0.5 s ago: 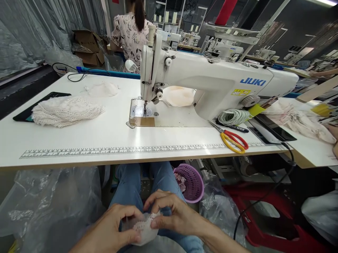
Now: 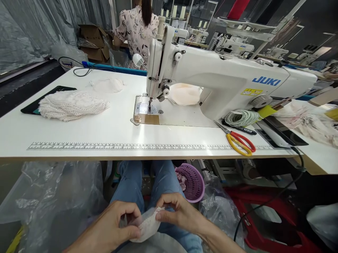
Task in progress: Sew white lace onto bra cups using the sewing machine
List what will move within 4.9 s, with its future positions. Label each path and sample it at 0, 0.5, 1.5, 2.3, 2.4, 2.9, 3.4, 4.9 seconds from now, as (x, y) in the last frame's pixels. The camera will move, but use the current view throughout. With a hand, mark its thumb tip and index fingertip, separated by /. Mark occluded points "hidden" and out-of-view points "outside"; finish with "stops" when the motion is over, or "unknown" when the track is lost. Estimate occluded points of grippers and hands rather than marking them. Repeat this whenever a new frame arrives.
sheer bra cup with white lace: (147, 225) (147, 225) (144, 231) (145, 236) (147, 236) (162, 221) (174, 212) (158, 224)
red and yellow scissors: (237, 141) (237, 141) (237, 141) (237, 141) (237, 141) (237, 141) (238, 140) (189, 226)
left hand: (140, 229)/(138, 230) (138, 224)/(140, 238) (149, 234)/(147, 229) (160, 227)/(143, 230) (160, 223)/(143, 227) (168, 225)/(156, 229) (173, 206)/(161, 207) (168, 216)/(164, 226)
right hand: (155, 218)/(156, 217) (154, 220)/(155, 219) (148, 228)/(150, 224) (151, 237)/(155, 228) (153, 231)/(156, 230) (165, 234)/(171, 230) (237, 139)/(238, 139) (189, 243)/(190, 223)

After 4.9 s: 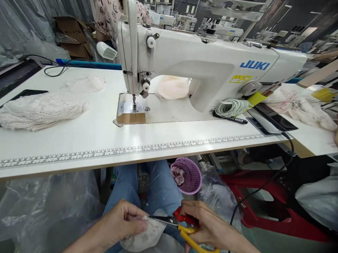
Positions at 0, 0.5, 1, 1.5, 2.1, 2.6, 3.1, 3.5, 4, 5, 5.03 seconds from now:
red and yellow scissors: (182, 226) (177, 225) (176, 226) (175, 225) (178, 228) (176, 229) (177, 223) (162, 213) (178, 227) (180, 236) (180, 236)
left hand: (154, 225)/(154, 233) (155, 226)/(148, 240) (152, 225)/(134, 233) (152, 226)/(142, 237) (148, 229)/(147, 237) (149, 230)/(147, 237) (152, 229)/(149, 233) (156, 228)/(147, 223) (145, 230)/(142, 227) (146, 230)/(148, 214) (146, 231)/(148, 214)
right hand: (181, 246)/(182, 224) (179, 245)/(177, 221) (173, 252)/(179, 229) (172, 248)/(177, 226) (176, 250)/(177, 224) (175, 247)/(176, 224) (173, 251)/(177, 224) (147, 237)/(156, 217) (173, 251)/(180, 231) outside/(183, 239) outside/(183, 239)

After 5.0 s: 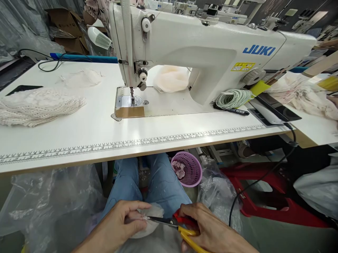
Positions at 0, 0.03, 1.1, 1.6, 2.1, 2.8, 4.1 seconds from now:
sheer bra cup with white lace: (146, 221) (146, 221) (149, 224) (146, 227) (140, 227) (145, 224) (144, 216)
red and yellow scissors: (181, 225) (181, 225) (177, 225) (204, 152) (199, 165) (179, 222) (212, 136)
left hand: (147, 220)/(149, 205) (147, 220)/(149, 205) (150, 221)/(151, 208) (150, 220)/(148, 222) (144, 218)/(146, 218) (150, 219)/(150, 226) (149, 208)/(149, 209)
right hand: (179, 246)/(183, 227) (179, 246)/(184, 228) (176, 250)/(184, 228) (202, 158)/(202, 152) (193, 172)/(193, 159) (182, 241)/(177, 215) (213, 142)/(213, 136)

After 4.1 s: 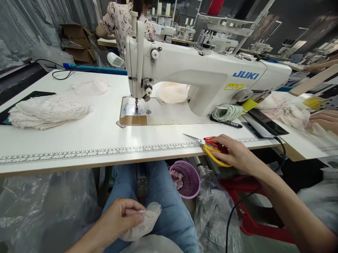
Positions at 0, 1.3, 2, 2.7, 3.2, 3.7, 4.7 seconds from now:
sheer bra cup with white lace: (144, 222) (142, 236) (142, 240) (152, 227) (154, 225) (154, 223) (148, 231)
red and yellow scissors: (209, 146) (207, 138) stops
left hand: (149, 214)/(148, 217) (142, 232)/(139, 244) (137, 240)/(140, 248) (138, 218)/(139, 218) (138, 216)/(144, 230) (136, 237)/(126, 242) (138, 236)/(146, 247)
right hand: (210, 152)/(210, 146) (147, 230)/(148, 229) (147, 238)/(149, 232) (157, 215)/(159, 219) (159, 215)/(162, 218) (161, 211)/(164, 213) (157, 213)/(160, 215)

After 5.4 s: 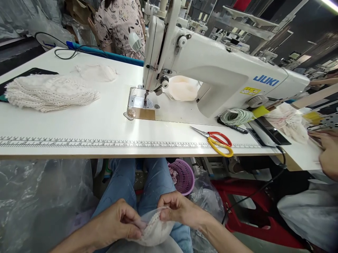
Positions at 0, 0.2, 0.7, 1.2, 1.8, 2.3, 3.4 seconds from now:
sheer bra cup with white lace: (154, 228) (152, 229) (148, 229) (146, 230) (136, 225) (61, 136) (79, 50)
left hand: (145, 239)/(147, 242) (141, 240)/(143, 244) (137, 246)/(140, 240) (141, 232)/(143, 238) (123, 233)/(125, 234) unknown
right hand: (160, 218)/(160, 218) (158, 220)/(157, 220) (155, 223)/(154, 221) (152, 226)/(150, 221) (136, 229)/(140, 221) (56, 68)/(79, 85) (101, 88)/(98, 89)

